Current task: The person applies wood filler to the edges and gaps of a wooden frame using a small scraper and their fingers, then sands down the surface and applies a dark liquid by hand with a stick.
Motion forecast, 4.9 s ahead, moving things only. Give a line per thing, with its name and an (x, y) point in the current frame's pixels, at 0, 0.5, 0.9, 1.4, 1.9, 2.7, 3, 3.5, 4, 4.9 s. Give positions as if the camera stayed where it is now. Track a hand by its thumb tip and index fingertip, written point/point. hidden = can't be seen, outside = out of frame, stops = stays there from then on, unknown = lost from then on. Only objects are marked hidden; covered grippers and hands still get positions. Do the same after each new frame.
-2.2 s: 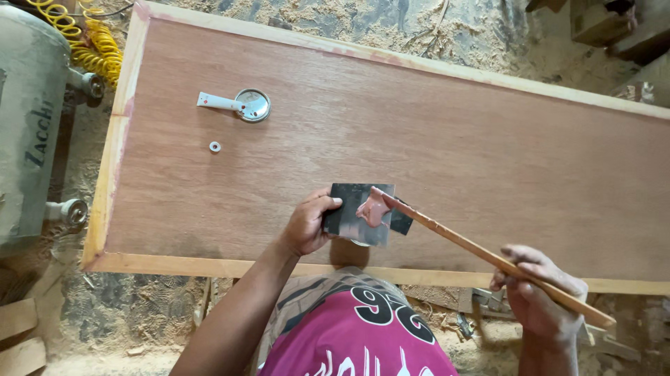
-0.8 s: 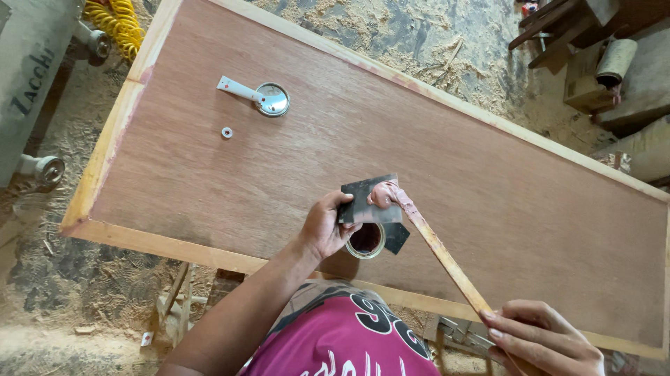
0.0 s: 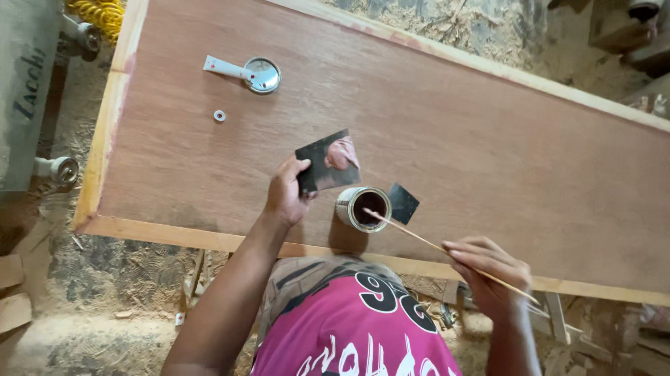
dark metal scraper with pink filler: (328, 162) (308, 197) (280, 202) (268, 214) (236, 244) stops
plain dark metal scraper: (402, 204) (402, 204) (396, 201) (399, 206) (403, 209) (423, 251) (407, 234) (451, 281) (515, 325) (550, 334)
long wooden stirring stick: (450, 254) (414, 200) (411, 141) stops
open tin can of filler: (363, 209) (362, 197) (359, 150) stops
small white hardener tube: (228, 69) (228, 69) (228, 69) (228, 69) (228, 69) (245, 73) (264, 120) (394, 280) (463, 331) (491, 334)
left hand: (303, 161)/(312, 156) (286, 193)/(296, 190) (265, 201)/(268, 192) (251, 206)/(254, 198) (224, 234)/(235, 213) (244, 90)/(243, 75) (265, 132)/(260, 126) (376, 285)/(380, 269) (429, 327)/(428, 311) (457, 327)/(455, 321)
right hand: (451, 260)/(453, 251) (394, 206)/(363, 202) (393, 205)/(398, 198) (397, 216)/(419, 203) (401, 217)/(429, 210) (435, 250)/(428, 244) (413, 231)/(406, 228) (433, 261)/(428, 261) (477, 297)/(466, 295) (501, 302)/(486, 296)

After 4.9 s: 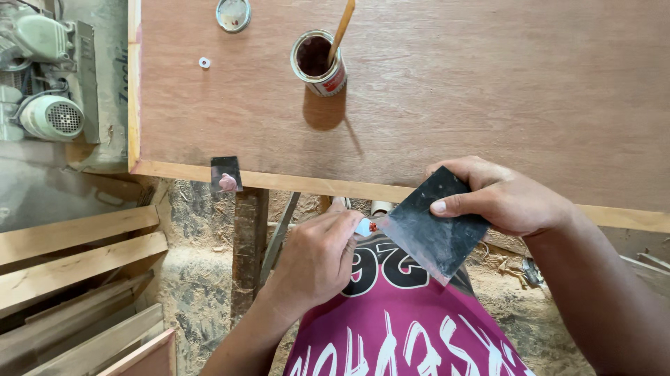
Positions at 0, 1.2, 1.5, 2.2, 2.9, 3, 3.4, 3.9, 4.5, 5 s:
plain dark metal scraper: (434, 225) (459, 219) (458, 217) (401, 205) (387, 179) (396, 189) (413, 229) (396, 192) (387, 154) (427, 176)
small white hardener tube: (363, 227) (389, 212) (388, 210) (348, 185) (249, 68) (246, 45) (240, 19) (235, 38) stops
left hand: (356, 227)/(361, 223) (376, 216)/(384, 200) (371, 217)/(382, 199) (345, 188)/(350, 175) (254, 71)/(245, 64) (248, 49)/(238, 43) (242, 25)/(225, 17) (191, 101)/(180, 93) (216, 171)/(227, 151) (224, 168)/(229, 158)
right hand: (434, 205)/(425, 201) (457, 200)/(453, 202) (456, 199)/(447, 196) (417, 192)/(418, 185) (399, 166)/(398, 156) (408, 180)/(406, 166) (428, 224)/(432, 208) (410, 184)/(408, 175) (393, 141)/(390, 134) (437, 166)/(433, 165)

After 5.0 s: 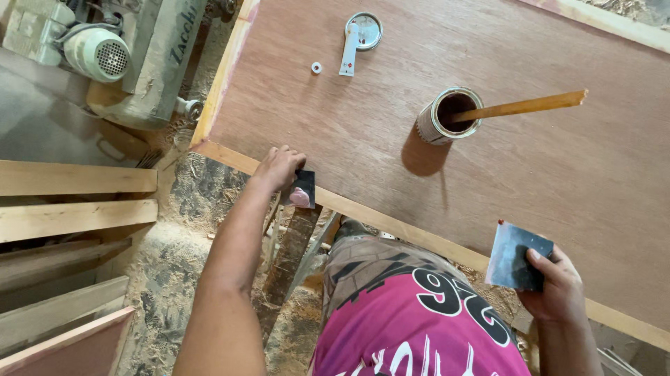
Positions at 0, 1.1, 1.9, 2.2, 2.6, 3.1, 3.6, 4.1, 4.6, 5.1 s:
dark metal scraper with pink filler: (298, 189) (425, 247) (434, 281) (419, 266) (387, 239) (384, 221) (421, 245) (428, 260) (482, 311) outside
plain dark metal scraper: (519, 257) (505, 279) (473, 274) (457, 264) (399, 269) (398, 239) (445, 256) (463, 286) (519, 374) outside
left hand: (290, 176)/(300, 167) (392, 232)/(408, 222) (408, 266)/(424, 253) (398, 252)/(413, 245) (372, 228)/(390, 224) (370, 208)/(386, 212) (407, 227)/(430, 231) (412, 243)/(430, 245) (460, 280)/(474, 286) outside
right hand: (534, 252)/(528, 248) (518, 293)/(504, 277) (498, 300)/(485, 285) (484, 285)/(466, 270) (413, 289)/(396, 270) (412, 271)/(392, 242) (461, 288)/(446, 259) (478, 317)/(464, 287) outside/(512, 368) outside

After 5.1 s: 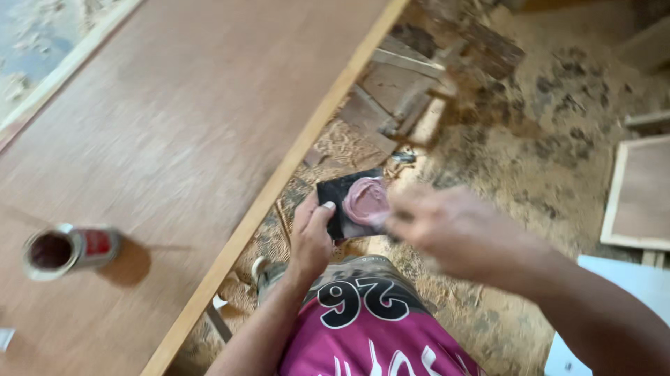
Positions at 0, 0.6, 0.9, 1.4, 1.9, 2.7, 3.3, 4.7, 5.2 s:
dark metal scraper with pink filler: (353, 205) (482, 174) (529, 117) (614, 61) outside outside outside outside outside
plain dark metal scraper: (394, 219) (533, 173) (566, 112) outside outside outside outside outside outside
left hand: (329, 205)/(346, 194) (465, 162)/(472, 165) (514, 104)/(524, 109) (590, 48)/(603, 50) outside outside outside outside outside
right hand: (416, 235)/(380, 220) (540, 191)/(528, 166) (562, 114)/(558, 107) outside outside outside outside outside outside

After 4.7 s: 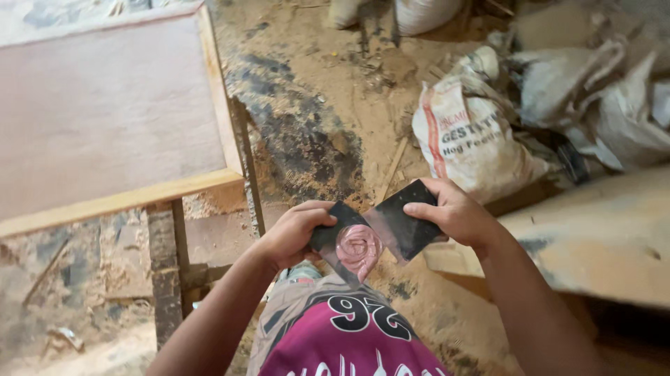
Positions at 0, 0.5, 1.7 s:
dark metal scraper with pink filler: (345, 241) (319, 154) outside
plain dark metal scraper: (406, 219) (351, 150) outside
left hand: (330, 215)/(341, 208) (313, 132)/(310, 139) outside
right hand: (407, 209)/(404, 207) (349, 142)/(351, 142) outside

